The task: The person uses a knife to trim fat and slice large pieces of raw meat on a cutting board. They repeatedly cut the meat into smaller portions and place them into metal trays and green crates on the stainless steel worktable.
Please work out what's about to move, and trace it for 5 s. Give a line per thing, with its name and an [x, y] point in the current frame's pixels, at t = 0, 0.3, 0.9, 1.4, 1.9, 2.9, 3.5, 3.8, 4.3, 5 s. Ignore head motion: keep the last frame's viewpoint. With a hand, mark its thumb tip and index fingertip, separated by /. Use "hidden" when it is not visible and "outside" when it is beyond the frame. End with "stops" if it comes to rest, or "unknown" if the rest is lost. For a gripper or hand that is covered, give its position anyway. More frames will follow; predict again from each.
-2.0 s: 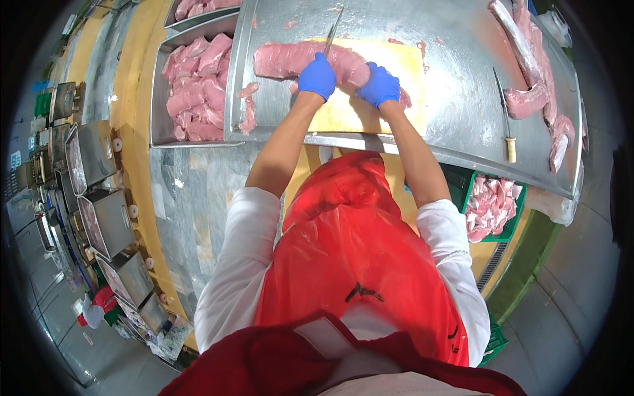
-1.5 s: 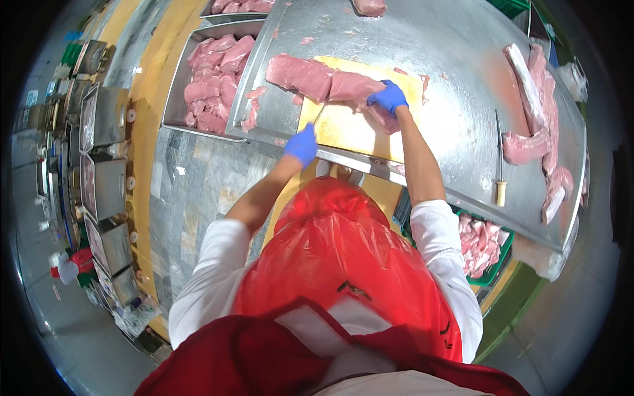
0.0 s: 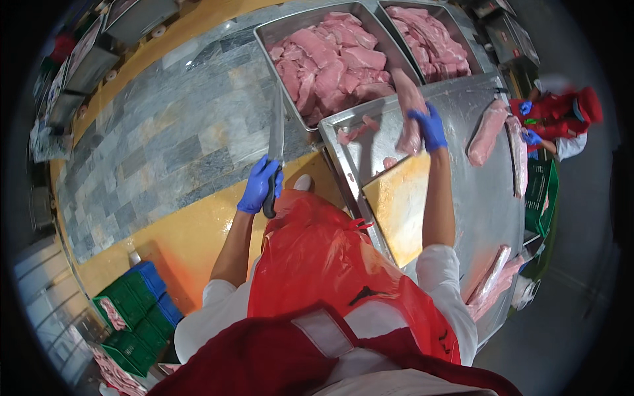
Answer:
black-handled butcher knife: [276, 144] [336, 110] [367, 127] [369, 134] [370, 135] [372, 151] [396, 189] [414, 217] [410, 190] [419, 203]
honing steel with cream handle: [446, 304] [446, 304] [446, 304] [446, 304] [446, 304] [446, 304] [440, 301] [442, 294] [470, 259] [470, 244]
left hand: [275, 161]/[279, 166] [321, 142]/[325, 146] [345, 161]/[347, 164] [345, 169]/[348, 171] [345, 169]/[348, 170] [353, 171]/[353, 172] [371, 197]/[365, 191] [395, 225]/[388, 221] [408, 194]/[404, 191] [406, 201]/[400, 197]
right hand: [408, 111]/[415, 104] [408, 74]/[367, 64] [415, 94]/[392, 76] [416, 103]/[393, 85] [413, 102]/[396, 86] [414, 164]/[405, 160] [413, 315]/[417, 320] [417, 302]/[414, 305] [413, 285]/[415, 283] [408, 268]/[409, 265]

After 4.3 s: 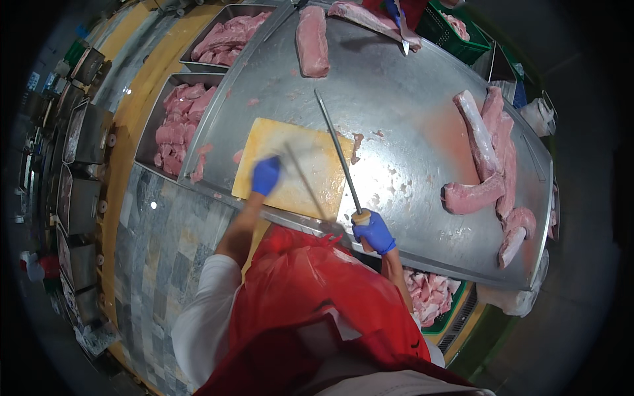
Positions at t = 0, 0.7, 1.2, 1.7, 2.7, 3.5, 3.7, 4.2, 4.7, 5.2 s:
black-handled butcher knife: [280, 158] [287, 161] [307, 188] [240, 132] [355, 192] [274, 148] [275, 152] [285, 154] [280, 153] [204, 185]
honing steel with cream handle: [341, 158] [301, 150] [290, 142] [339, 145] [355, 150] [411, 165] stops
large pork loin with fat layer: [475, 195] [475, 195] [475, 195] [475, 195] [475, 195] [482, 199] [478, 199] [469, 212] [458, 192] [357, 162]
left hand: [281, 163]/[279, 164] [271, 172]/[269, 173] [289, 174]/[288, 171] [246, 138]/[250, 144] [330, 185]/[332, 181] [277, 170]/[270, 179] [276, 175]/[268, 183] [287, 184]/[280, 191] [281, 183]/[273, 192] [223, 209]/[222, 220]
right hand: [352, 230]/[354, 226] [309, 222]/[312, 218] [304, 214]/[304, 211] [325, 212]/[329, 215] [352, 216]/[354, 215] [450, 192]/[474, 211] [455, 190]/[473, 215] [462, 230]/[457, 224] [477, 214]/[467, 200] [359, 168]/[355, 161]

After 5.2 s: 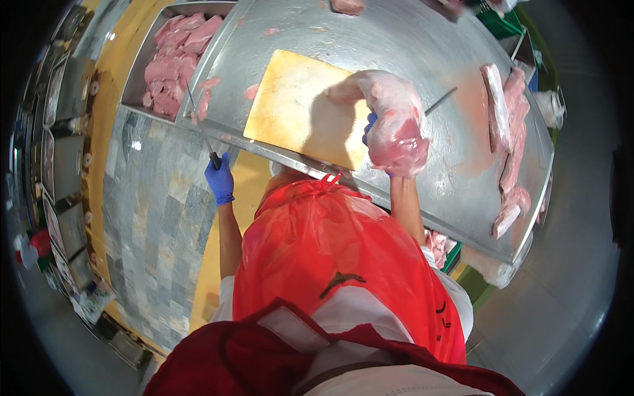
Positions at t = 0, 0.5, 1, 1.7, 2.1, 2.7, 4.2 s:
black-handled butcher knife: [202, 129] [200, 138] [242, 128] [275, 146] [281, 139] [275, 119] [276, 129]
large pork loin with fat layer: [392, 114] [333, 99] [325, 105] [337, 101] [340, 101] [339, 100] [337, 105]
left hand: [226, 154]/[225, 167] [219, 165]/[217, 178] [246, 153]/[240, 142] [282, 162]/[271, 146] [288, 155]/[275, 141] [279, 127]/[271, 113] [279, 148]/[273, 129]
right hand: [395, 121]/[388, 111] [302, 147]/[290, 150] [288, 158]/[278, 121] [301, 127]/[294, 108] [310, 132]/[301, 113] [311, 127]/[303, 110] [293, 102]/[299, 105]

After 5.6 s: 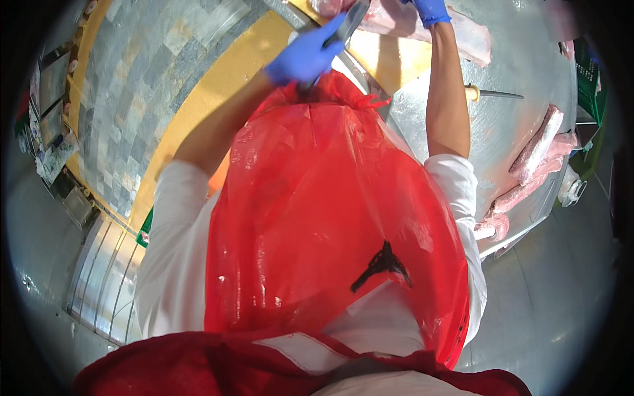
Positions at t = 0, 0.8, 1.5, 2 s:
black-handled butcher knife: [347, 26] [355, 11] [370, 38] [383, 36]
large pork loin with fat layer: [408, 22] [429, 23] [423, 31] [435, 38]
left hand: [342, 46]/[345, 18] [358, 21]/[357, 1] [367, 49]/[366, 17] [385, 48]/[383, 21]

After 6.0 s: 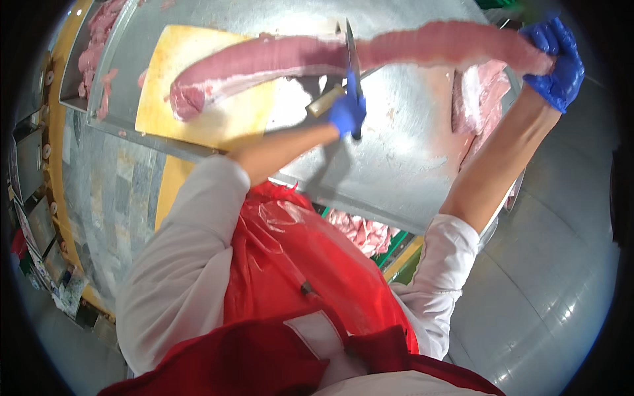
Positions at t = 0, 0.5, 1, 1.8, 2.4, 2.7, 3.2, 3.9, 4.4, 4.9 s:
black-handled butcher knife: [353, 71] [401, 128] [311, 122] [206, 68] [193, 63] [145, 63] [121, 79] [180, 83] [174, 96] [187, 91]
large pork loin with fat layer: [260, 61] [260, 61] [260, 61] [260, 61] [246, 71] [184, 79] [178, 85] [196, 93] [185, 97] [185, 99]
long strip of trimmed fat and meat: [456, 44] [457, 221] [434, 299] hidden hidden hidden hidden hidden hidden hidden
left hand: [363, 108]/[353, 79] [368, 156]/[382, 130] [291, 143]/[305, 115] [209, 113]/[203, 113] [197, 107]/[189, 95] [153, 100]/[152, 95] [127, 121]/[126, 117] [164, 109]/[173, 87] [150, 123]/[161, 99] [165, 114]/[180, 91]

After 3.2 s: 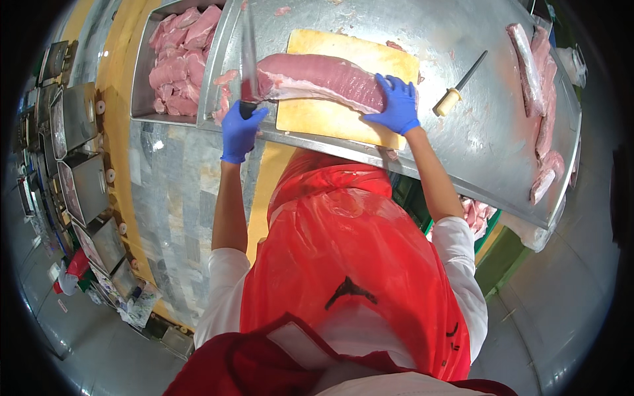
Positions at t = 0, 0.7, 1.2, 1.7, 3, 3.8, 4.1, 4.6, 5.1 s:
black-handled butcher knife: [249, 69] [330, 75] [322, 88] [338, 83] [334, 92] [325, 108] [292, 109] [324, 111] [324, 111]
large pork loin with fat layer: [322, 78] [341, 87] [335, 89] [332, 91] [351, 95] [368, 110] [370, 110] stops
left hand: [262, 111]/[257, 109] [320, 98]/[320, 79] [300, 112]/[307, 90] [318, 104]/[327, 83] [329, 106]/[332, 87] [325, 114]/[325, 92] [297, 118]/[292, 99] [331, 110]/[331, 86] [332, 109]/[336, 89]
right hand: [367, 116]/[381, 75] [383, 119]/[393, 97] [382, 130]/[393, 116] [386, 129]/[394, 111] [364, 71]/[364, 69] [361, 69]/[355, 62] [357, 75]/[349, 66] [357, 69]/[359, 69] [358, 66]/[359, 65]

